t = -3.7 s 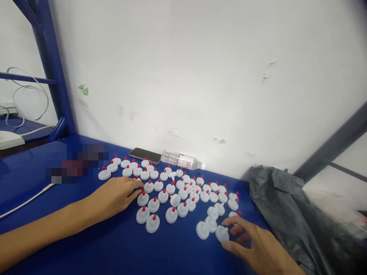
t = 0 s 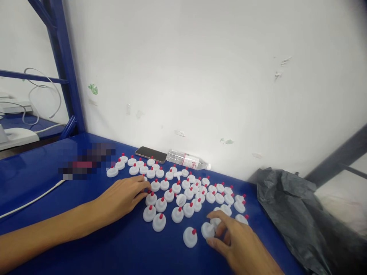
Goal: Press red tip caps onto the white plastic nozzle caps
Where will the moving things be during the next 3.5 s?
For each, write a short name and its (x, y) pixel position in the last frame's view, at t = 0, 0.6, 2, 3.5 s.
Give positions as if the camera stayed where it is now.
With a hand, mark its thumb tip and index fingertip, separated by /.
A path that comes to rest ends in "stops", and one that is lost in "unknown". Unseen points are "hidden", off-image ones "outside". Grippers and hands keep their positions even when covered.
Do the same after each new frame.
white plastic nozzle cap: (208, 230) (208, 219) (167, 213) hidden
left hand: (146, 192)/(150, 193) (146, 190)/(149, 192) (149, 225)/(169, 227) (123, 189)/(122, 190)
right hand: (214, 242)/(205, 224) (208, 223)/(208, 221) (166, 236)/(167, 204) (213, 209)/(210, 212)

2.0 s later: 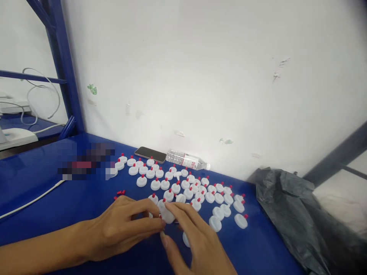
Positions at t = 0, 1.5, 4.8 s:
white plastic nozzle cap: (167, 212) hidden (207, 233)
white plastic nozzle cap: (215, 223) (211, 223) (239, 220)
small red tip cap: (160, 216) hidden (212, 227)
left hand: (149, 224)/(169, 227) (123, 189)/(122, 190) (136, 178)/(126, 188)
right hand: (166, 236)/(167, 204) (213, 208)/(209, 212) (240, 214)/(242, 212)

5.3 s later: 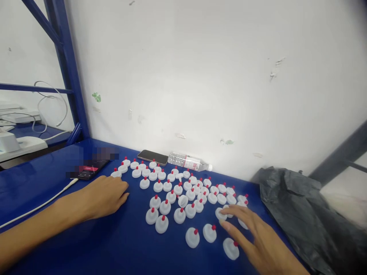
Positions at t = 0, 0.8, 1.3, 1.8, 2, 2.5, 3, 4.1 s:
white plastic nozzle cap: (221, 214) (186, 212) (166, 223) (170, 223) (171, 221) (157, 229) (159, 228) (217, 225)
small red tip cap: hidden (158, 197) (160, 216) (160, 219) (162, 220) (153, 234) hidden (222, 220)
left hand: (127, 191)/(120, 196) (155, 199)/(159, 196) (156, 216)/(163, 213) (157, 222)/(167, 215) (156, 222)/(170, 218) (151, 245)/(167, 231) (154, 240)/(169, 225) (148, 191)/(149, 196)
right hand: (230, 222)/(223, 214) (193, 226)/(180, 221) (174, 234)/(168, 240) unknown

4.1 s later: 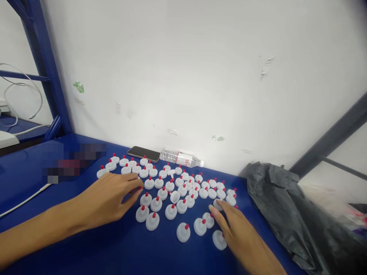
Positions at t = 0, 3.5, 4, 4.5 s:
white plastic nozzle cap: (183, 232) (183, 232) (182, 221) (182, 220)

